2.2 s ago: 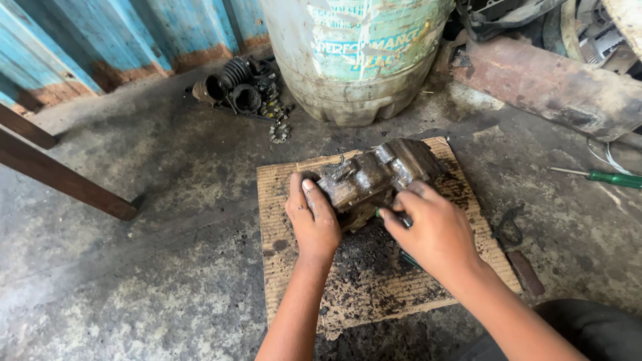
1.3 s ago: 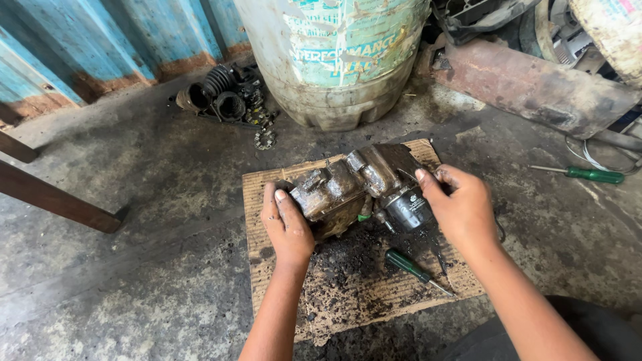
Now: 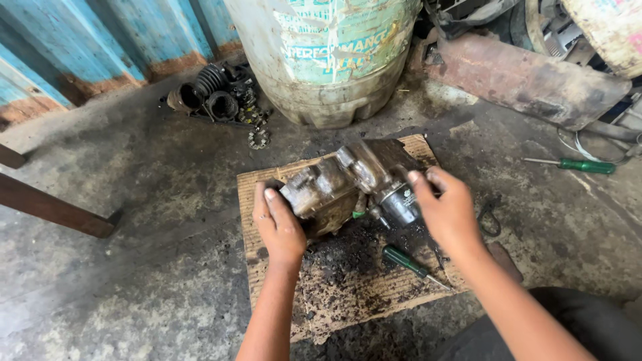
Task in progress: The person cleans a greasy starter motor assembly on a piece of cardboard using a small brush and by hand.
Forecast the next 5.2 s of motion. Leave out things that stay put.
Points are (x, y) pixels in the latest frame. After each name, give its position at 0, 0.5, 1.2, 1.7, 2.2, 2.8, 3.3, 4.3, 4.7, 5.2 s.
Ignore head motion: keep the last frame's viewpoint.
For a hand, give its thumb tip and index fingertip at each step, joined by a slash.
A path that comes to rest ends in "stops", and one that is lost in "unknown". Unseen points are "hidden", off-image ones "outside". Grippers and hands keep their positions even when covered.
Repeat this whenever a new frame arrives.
greasy metal motor assembly: (346, 186) (350, 185) (352, 186) (349, 184) (348, 185) (350, 182) (350, 188) (357, 201) (354, 194) (348, 186)
left hand: (269, 189)/(283, 191) (278, 191)/(267, 181) (281, 192)/(270, 180) (274, 188)/(275, 180) (275, 189)/(284, 185) (275, 187)/(278, 179) (278, 196)/(285, 193) (283, 208)/(287, 200) (274, 211)/(283, 205) (275, 202)/(263, 191)
right hand: (412, 175)/(427, 169) (410, 170)/(423, 170) (414, 172)/(420, 190) (408, 176)/(414, 192) (412, 166)/(421, 181) (409, 181)/(425, 182) (403, 175)/(415, 184) (417, 196)/(422, 211) (412, 188)/(419, 188) (410, 190)/(411, 204)

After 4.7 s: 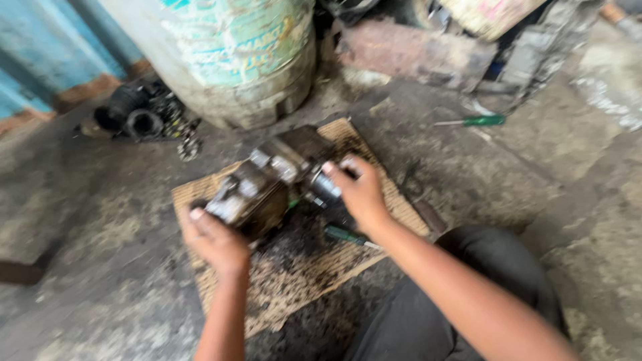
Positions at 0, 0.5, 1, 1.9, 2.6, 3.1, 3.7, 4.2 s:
left hand: (196, 208)/(208, 202) (201, 201)/(192, 194) (202, 206)/(190, 199) (202, 202)/(198, 194) (203, 202)/(196, 199) (210, 206)/(222, 216) (213, 208)/(201, 202) (204, 208)/(200, 200)
right hand: (325, 167)/(335, 167) (325, 170)/(329, 182) (327, 162)/(345, 161) (318, 172)/(325, 182) (325, 165)/(333, 183) (323, 161)/(338, 165) (322, 160)/(338, 180) (319, 164)/(328, 178)

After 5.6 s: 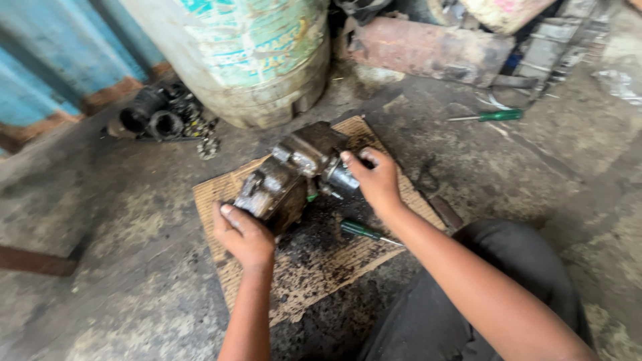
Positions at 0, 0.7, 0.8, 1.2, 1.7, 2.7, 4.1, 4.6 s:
greasy metal motor assembly: (292, 174) (293, 175) (292, 174) (292, 176) (293, 170) (294, 176) (320, 186) (320, 187)
flat metal scraper blade: hidden (331, 163) (331, 163) (333, 160) (335, 157) hidden (384, 154) (381, 163)
left hand: (228, 206)/(237, 206) (226, 208)/(239, 214) (227, 209)/(237, 212) (228, 212)/(218, 205) (228, 201)/(240, 210) (229, 206)/(222, 200) (260, 195)/(269, 199) (259, 197)/(270, 199)
right hand: (344, 153)/(362, 147) (339, 173)/(346, 171) (345, 161)/(357, 158) (343, 162)/(357, 155) (342, 165)/(344, 168) (340, 158)/(356, 152) (387, 147)/(399, 159) (386, 159)/(393, 158)

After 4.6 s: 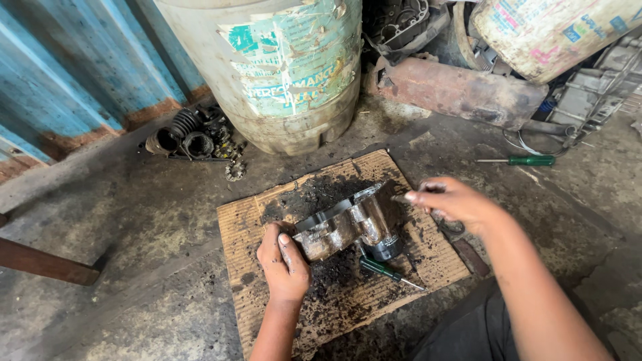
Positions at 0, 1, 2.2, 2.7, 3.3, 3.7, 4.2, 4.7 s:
flat metal scraper blade: (404, 200) (409, 203) (389, 193) (392, 189) (389, 186) (388, 190) (392, 190) (392, 185)
left hand: (283, 231)/(293, 233) (283, 230)/(293, 228) (282, 228)/(293, 227) (284, 230)/(294, 226) (286, 229)/(295, 225) (287, 231)/(295, 226) (287, 229)/(296, 227) (287, 223)/(296, 218)
right hand: (410, 197)/(416, 194) (398, 197)/(405, 180) (392, 200)/(396, 195) (394, 196)/(399, 192) (391, 193)/(396, 188) (394, 198)/(396, 193) (394, 195)/(397, 192) (398, 192)/(397, 189)

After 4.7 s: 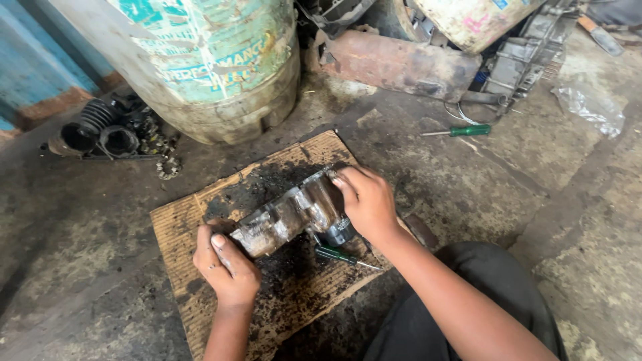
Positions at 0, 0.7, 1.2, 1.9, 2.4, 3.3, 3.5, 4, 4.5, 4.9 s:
greasy metal motor assembly: (288, 216) (287, 210) (284, 213) (287, 211) (240, 227) (230, 235) stops
flat metal scraper blade: (333, 175) (327, 173) (328, 169) (329, 169) (315, 184) (324, 210) (324, 203) (321, 190) (343, 191) (347, 200)
left hand: (216, 233)/(229, 225) (222, 222)/(233, 227) (224, 222)/(230, 234) (224, 217)/(230, 228) (150, 241)/(176, 250) (144, 218)/(158, 232) (144, 217)/(157, 234) (143, 218)/(157, 238) (143, 216)/(157, 234) (142, 216)/(156, 227)
right hand: (340, 183)/(339, 179) (337, 176)/(340, 174) (334, 175)/(338, 174) (332, 174)/(337, 172) (316, 182)/(324, 185) (314, 193)/(311, 192) (313, 194)/(312, 190) (311, 195)/(316, 196) (327, 204)/(345, 184) (356, 225)/(354, 209)

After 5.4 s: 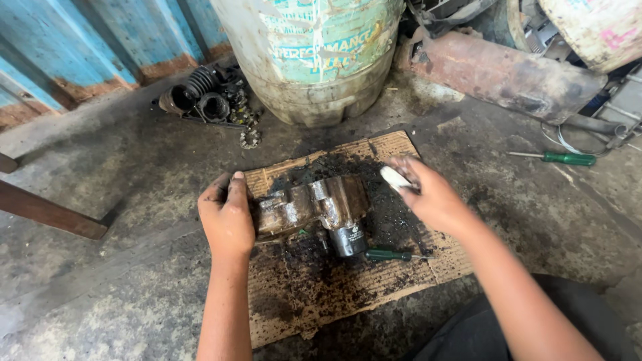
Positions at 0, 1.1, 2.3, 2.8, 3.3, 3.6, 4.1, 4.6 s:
flat metal scraper blade: (396, 178) (377, 182) (391, 209) (383, 201) (379, 223) (394, 215) (415, 209) (378, 183)
left hand: (237, 173)/(246, 195) (231, 175)/(243, 192) (231, 174)/(240, 183) (232, 177)/(242, 180) (226, 177)/(235, 182) (224, 176)/(233, 192) (224, 179)/(234, 197) (228, 176)/(240, 182)
right hand: (400, 196)/(390, 165) (393, 191)/(370, 184) (401, 212)/(387, 207) (388, 204)/(379, 186) (383, 229)/(375, 217) (399, 215)/(395, 204) (409, 187)/(403, 189) (389, 193)/(380, 185)

